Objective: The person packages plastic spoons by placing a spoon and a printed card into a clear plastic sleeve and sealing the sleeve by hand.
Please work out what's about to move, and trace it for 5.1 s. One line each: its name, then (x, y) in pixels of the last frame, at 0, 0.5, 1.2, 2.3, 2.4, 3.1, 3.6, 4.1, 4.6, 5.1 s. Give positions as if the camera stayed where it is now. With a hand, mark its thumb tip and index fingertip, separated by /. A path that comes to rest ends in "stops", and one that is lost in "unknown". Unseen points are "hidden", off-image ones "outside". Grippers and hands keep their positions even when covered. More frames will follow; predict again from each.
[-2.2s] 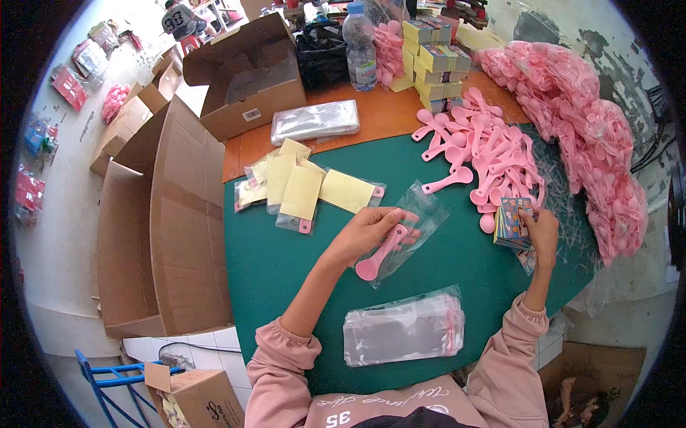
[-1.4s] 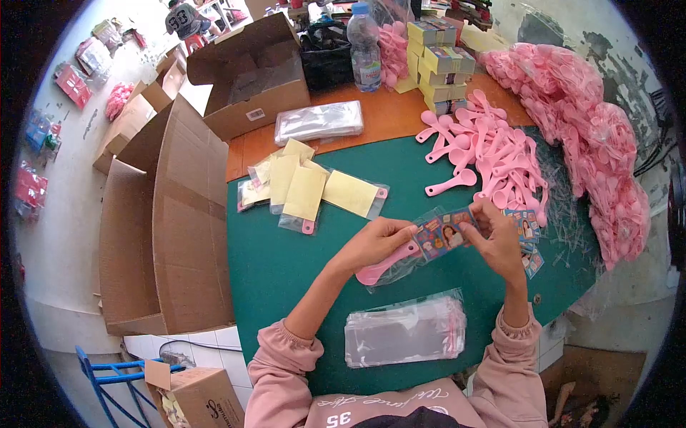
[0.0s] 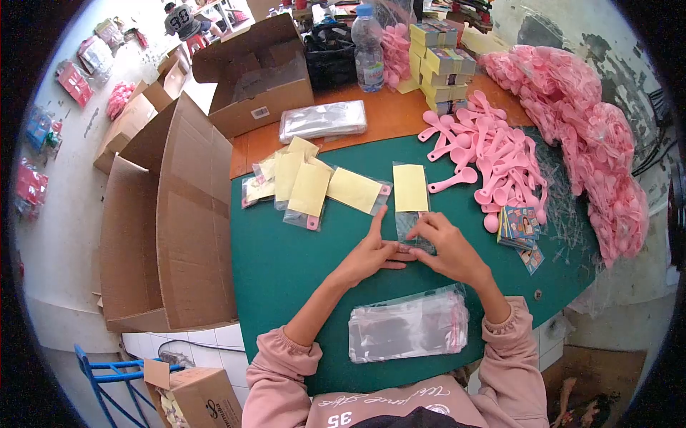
clear plastic sleeve: (412, 201) (412, 201) (410, 205) (412, 207) (411, 207) (339, 182) stops
printed card with yellow back: (411, 188) (411, 192) (409, 192) (412, 203) (412, 203) (339, 178) stops
pink plastic spoon: (453, 181) (453, 181) (453, 181) (453, 181) (453, 181) (446, 187) (460, 206) (439, 220) (404, 249) (389, 258)
clear plastic sleeve: hidden hidden hidden hidden hidden (413, 325) (413, 269) (413, 266) (403, 251) (414, 236)
left hand: (396, 242)/(382, 209) (399, 246)/(395, 204) (397, 237)/(408, 233) (402, 234)/(397, 230) (401, 228)/(394, 223) (382, 230)/(372, 213) (422, 244)/(419, 240) (419, 232)/(420, 222) (414, 216)/(427, 228) (408, 208)/(420, 220)
right hand: (415, 253)/(412, 236) (408, 253)/(414, 245) (510, 188)/(515, 185) (428, 228)/(435, 227) (428, 228)/(435, 225) (448, 192)/(439, 175) (474, 187)/(476, 175) (450, 204)/(465, 183) (446, 218)/(432, 210) (533, 217)/(544, 218)

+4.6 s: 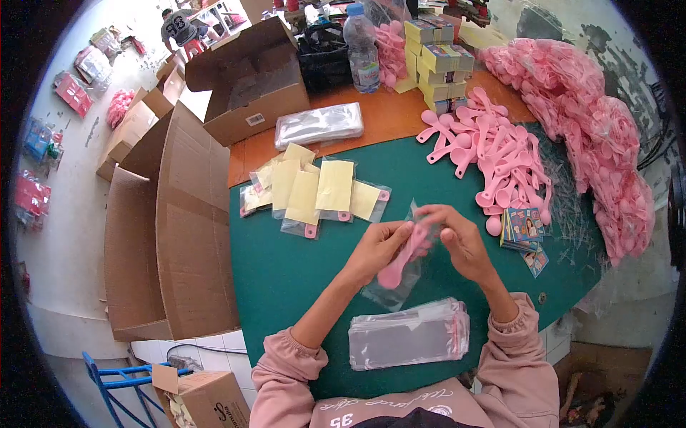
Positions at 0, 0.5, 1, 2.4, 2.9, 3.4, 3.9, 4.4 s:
pink plastic spoon: (402, 258) (387, 266) (391, 275) (417, 253) hidden hidden hidden hidden
clear plastic sleeve: (399, 262) (411, 245) (416, 260) (428, 244) (439, 202) (421, 196) (421, 208) (422, 211)
printed card with yellow back: (524, 225) (522, 224) (482, 217) (427, 238) (436, 183) (428, 182) (423, 200) (422, 204)
left hand: (411, 223)/(426, 235) (405, 215)/(419, 227) (421, 235)/(429, 245) (398, 262)/(408, 215) (407, 231)/(396, 203) (384, 224)/(382, 217) (403, 234)/(414, 250) (401, 236)/(416, 253)
right hand: (443, 227)/(430, 217) (536, 218)/(549, 219) (500, 205)/(505, 202) (448, 242)/(455, 237) (448, 226)/(449, 206) (417, 234)/(416, 227) (414, 261)/(415, 246) (411, 261)/(414, 253)

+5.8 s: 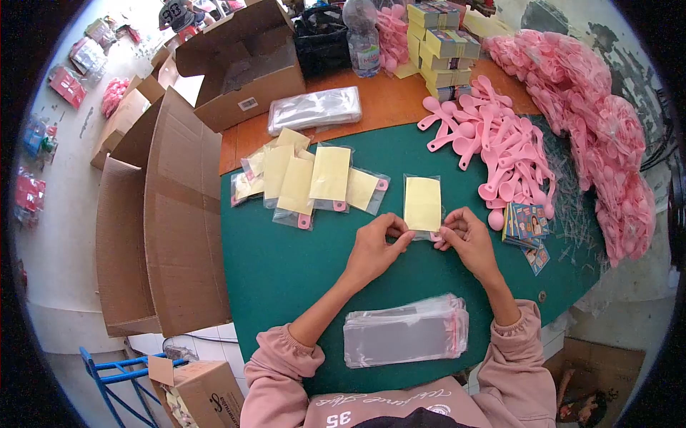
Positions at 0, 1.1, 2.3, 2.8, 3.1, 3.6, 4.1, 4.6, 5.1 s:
clear plastic sleeve: (422, 208) (346, 149) stops
printed card with yellow back: (422, 203) (343, 147) stops
pink plastic spoon: hidden (505, 201) (449, 239) (444, 224) (457, 212) (423, 246) (398, 263) (385, 255) (384, 266)
clear plastic sleeve: (405, 334) (407, 335) (400, 254) (398, 266) (398, 266) (407, 265) (405, 255) (407, 230) (410, 246)
printed card with yellow back: (528, 220) (528, 220) (528, 220) (528, 220) (528, 220) (528, 220) (528, 220) (527, 221) (486, 195)
left hand: (411, 237)/(404, 230) (443, 316)/(442, 297) (400, 226)/(398, 226) (409, 231)/(409, 221) (411, 230)/(416, 221) (423, 226)/(430, 217) (421, 225)/(431, 241) (406, 210)/(419, 219) (415, 221)/(428, 233)
right hand: (442, 228)/(446, 223) (498, 192)/(498, 181) (461, 214)/(465, 214) (471, 202)/(471, 203) (489, 191)/(487, 194) (442, 222)/(445, 213) (464, 231)/(438, 224) (544, 217)/(554, 217) (506, 192)/(508, 188)

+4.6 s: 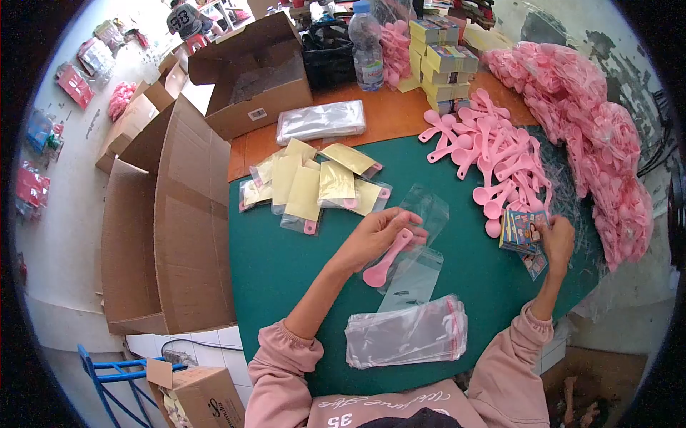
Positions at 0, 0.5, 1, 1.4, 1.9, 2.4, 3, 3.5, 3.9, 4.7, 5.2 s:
pink plastic spoon: (387, 259) (386, 269) (387, 283) (414, 264) (429, 214) hidden hidden hidden hidden hidden hidden
clear plastic sleeve: (407, 235) (410, 250) (410, 274) (425, 253) (441, 213) (427, 202) (422, 212) (422, 208) (425, 209) (419, 209) (321, 165)
printed card with yellow back: (524, 228) (481, 201) (427, 267) (425, 248) (428, 205) (427, 191) (423, 204) (423, 200) (426, 206) (420, 207) (317, 162)
left hand: (407, 216)/(420, 225) (415, 227)/(427, 238) (427, 254)/(432, 259) (402, 267)/(411, 221) (398, 219)/(387, 186) (408, 246)/(401, 214) (410, 243)/(411, 215) (408, 232)/(421, 234) (416, 242)/(415, 237) (410, 235)/(409, 216) (402, 251)/(398, 221)
right hand: (540, 223)/(550, 224) (501, 198)/(503, 194) (445, 255)/(448, 243) (443, 253)/(453, 245) (455, 213)/(459, 204) (425, 255)/(425, 239) (429, 271)/(435, 262) (474, 226)/(477, 200) (445, 239)/(446, 233) (440, 233)/(438, 217) (494, 208)/(490, 195)

